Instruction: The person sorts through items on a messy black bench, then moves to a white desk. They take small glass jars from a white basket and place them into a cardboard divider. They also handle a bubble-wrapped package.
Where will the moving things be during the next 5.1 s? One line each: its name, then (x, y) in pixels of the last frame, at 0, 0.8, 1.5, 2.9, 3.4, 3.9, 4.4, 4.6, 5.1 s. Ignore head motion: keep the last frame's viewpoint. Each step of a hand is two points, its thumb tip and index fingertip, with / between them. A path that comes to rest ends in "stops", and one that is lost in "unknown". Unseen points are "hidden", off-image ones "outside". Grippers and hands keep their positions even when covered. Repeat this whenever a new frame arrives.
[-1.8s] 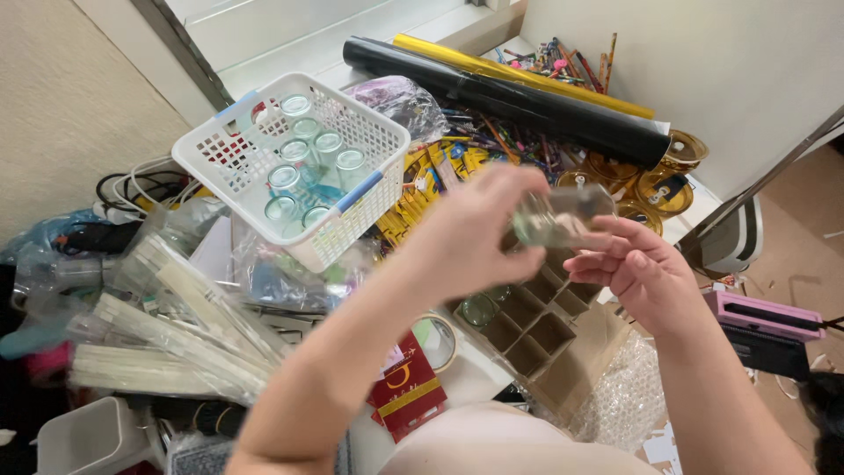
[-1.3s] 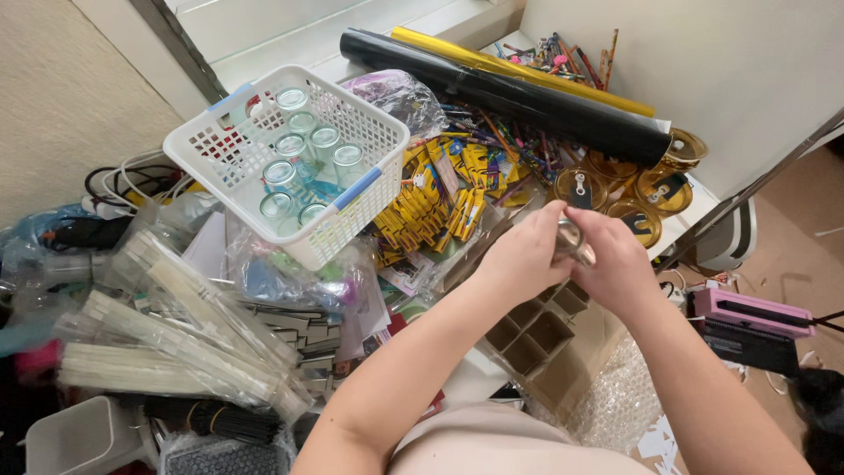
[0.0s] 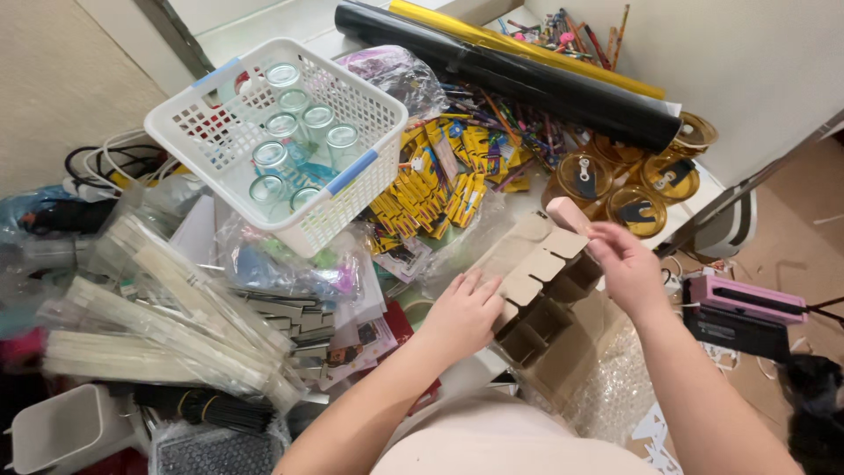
cardboard box with dividers: (538, 297) (532, 297) (532, 299) (552, 303) (558, 311) (558, 304) (554, 291) (543, 292) (534, 289)
left hand: (490, 332)/(494, 311) (499, 318)/(499, 256) (494, 319)/(507, 264) (511, 318)/(521, 263) (508, 315)/(522, 272) (530, 278)/(531, 240) (529, 315)/(513, 255) (518, 320)/(515, 267) (509, 312)/(523, 271)
right hand: (596, 253)/(596, 235) (556, 274)/(557, 264) (530, 303)/(536, 287) (555, 362)/(555, 340) (559, 379)/(554, 347) (561, 378)/(557, 346) (572, 330)/(569, 306) (544, 329)/(544, 299) (537, 310)/(540, 301)

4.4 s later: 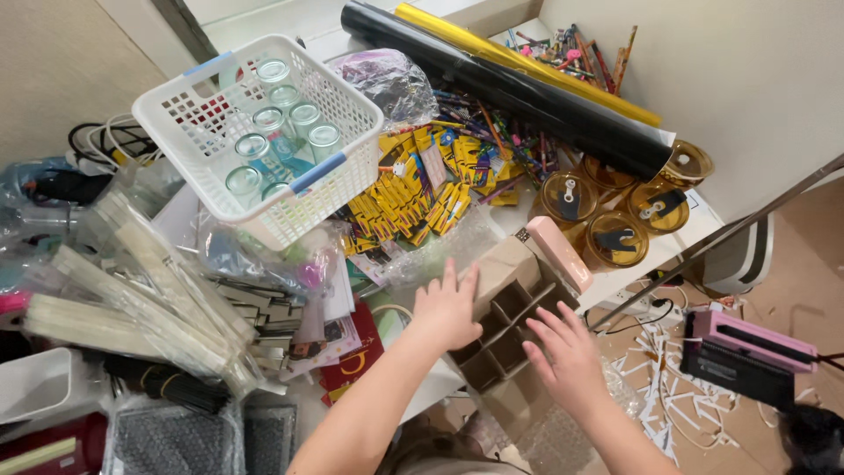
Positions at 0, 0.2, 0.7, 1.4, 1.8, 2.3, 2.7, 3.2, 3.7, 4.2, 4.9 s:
left hand: (485, 334)/(478, 273) (474, 339)/(479, 284) (468, 329)/(488, 289) (491, 312)/(499, 288) (498, 310)/(506, 276) (494, 306)/(507, 264) (478, 322)/(488, 276) (465, 338)/(464, 290) (453, 329)/(464, 292) (472, 331)/(471, 298) (501, 313)/(515, 275)
right hand: (527, 354)/(530, 330) (501, 350)/(507, 319) (500, 330)/(505, 321) (496, 342)/(503, 326) (492, 369)/(501, 341) (519, 310)/(523, 296) (516, 306)/(522, 288) (484, 313)/(484, 301) (471, 340)/(478, 344) (495, 339)/(496, 333) (542, 349)/(554, 327)

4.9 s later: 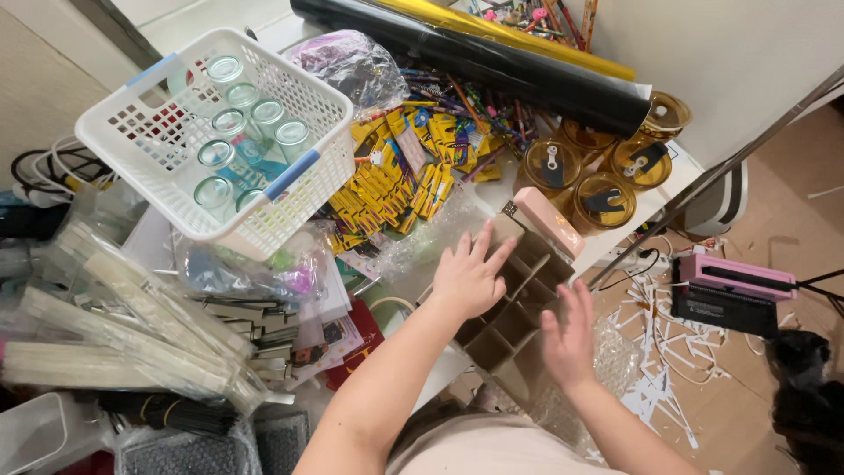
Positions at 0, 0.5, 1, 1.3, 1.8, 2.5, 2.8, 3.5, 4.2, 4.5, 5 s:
cardboard box with dividers: (506, 293) (503, 291) (503, 294) (502, 292) (498, 293) (498, 293) (498, 293) (495, 298) (495, 295) (487, 295) (487, 295)
small glass jar: (252, 201) (252, 201) (252, 201) (252, 201) (252, 201) hidden hidden (540, 312) (491, 327) (471, 320) (459, 321)
left hand: (504, 287)/(512, 247) (520, 321)/(522, 279) (516, 312)/(523, 274) (516, 313)/(482, 266) (398, 179)/(393, 157) (266, 186)/(266, 180) (229, 155)/(222, 159) (449, 327)/(446, 325) (442, 331)/(438, 317) (467, 348)/(463, 299) (465, 339)/(461, 304)
right hand: (549, 317)/(557, 293) (570, 284)/(564, 270) (556, 280)/(556, 267) (543, 280)/(553, 256) (571, 292)/(585, 265) (590, 307)/(603, 284) (572, 296)/(582, 272) (557, 328)/(561, 302) (493, 354)/(507, 318) (487, 347)/(494, 316) (510, 343)/(526, 306)

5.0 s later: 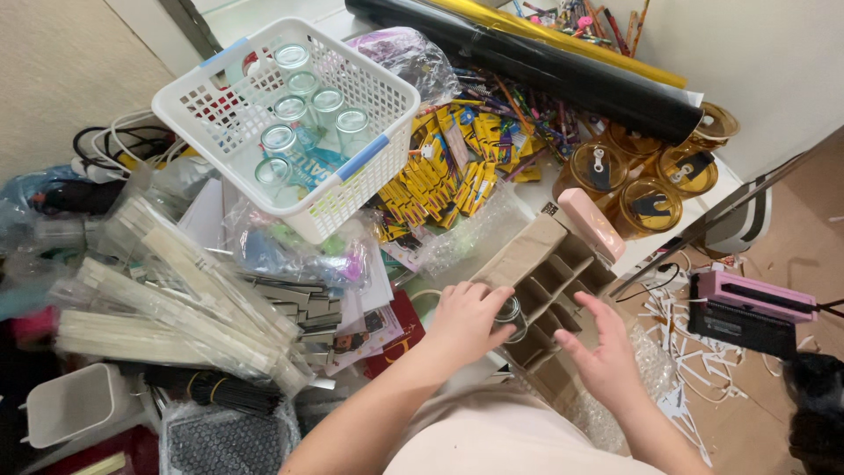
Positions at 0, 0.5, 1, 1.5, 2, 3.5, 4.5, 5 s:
small glass jar: (352, 128) (352, 128) (352, 128) (352, 128) (352, 128) (546, 276) (527, 297) (527, 297)
left hand: (513, 334)/(509, 299) (511, 324)/(505, 292) (510, 322)/(506, 290) (509, 338)/(520, 315) (495, 276)/(504, 249) (530, 292)/(548, 270) (266, 178)/(273, 164) (334, 149)/(320, 99)
right hand: (560, 340)/(573, 305) (519, 369)/(504, 349) (519, 368)/(500, 347) (530, 366)/(524, 354) (515, 364)/(513, 346) (566, 292)/(566, 284) (549, 314)/(547, 303) (586, 296)/(577, 290)

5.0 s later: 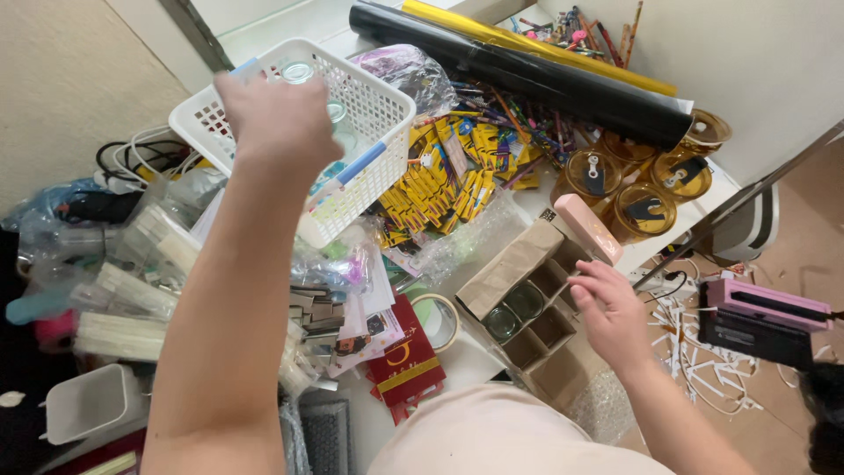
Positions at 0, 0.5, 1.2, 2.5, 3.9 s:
small glass jar: hidden (564, 276) (555, 265) (545, 277) (545, 278)
small glass jar: (298, 75) (298, 75) (298, 75) (298, 75) (270, 28)
left hand: (334, 156)/(321, 110) (556, 301)/(564, 261) (546, 291)/(539, 253) (544, 340)/(549, 294) (291, 42)/(268, 25)
right hand: (579, 296)/(570, 291) (582, 316)/(591, 269) (543, 288)/(565, 262) (559, 300)/(554, 288) (580, 311)/(573, 298)

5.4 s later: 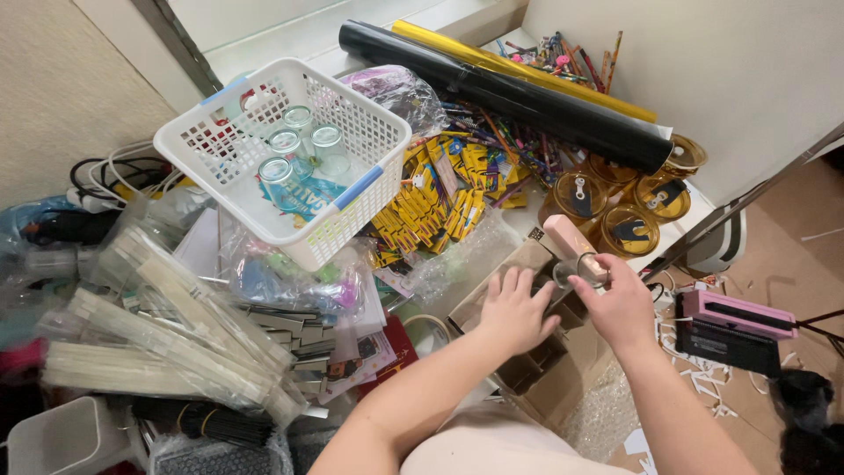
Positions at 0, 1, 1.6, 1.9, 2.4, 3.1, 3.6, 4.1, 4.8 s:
small glass jar: (580, 272) (556, 276) stops
small glass jar: (327, 144) (327, 144) (333, 150) (336, 153) (327, 59) (635, 310) (643, 311) (616, 301) (589, 307)
left hand: (558, 328)/(553, 295) (553, 332)/(551, 283) (371, 103)/(382, 105) (330, 164)/(334, 140) (356, 103)/(321, 43) (584, 391)/(588, 323) (577, 365)/(589, 339) (577, 365)/(583, 346) (581, 364)/(588, 340)
right hand: (572, 287)/(598, 265) (554, 312)/(559, 282) (611, 309)/(608, 288) (654, 313)/(640, 301) (653, 330)/(642, 319) (645, 331)/(663, 303) (646, 327)/(660, 285) (586, 322)/(618, 288) (595, 335)/(604, 297)

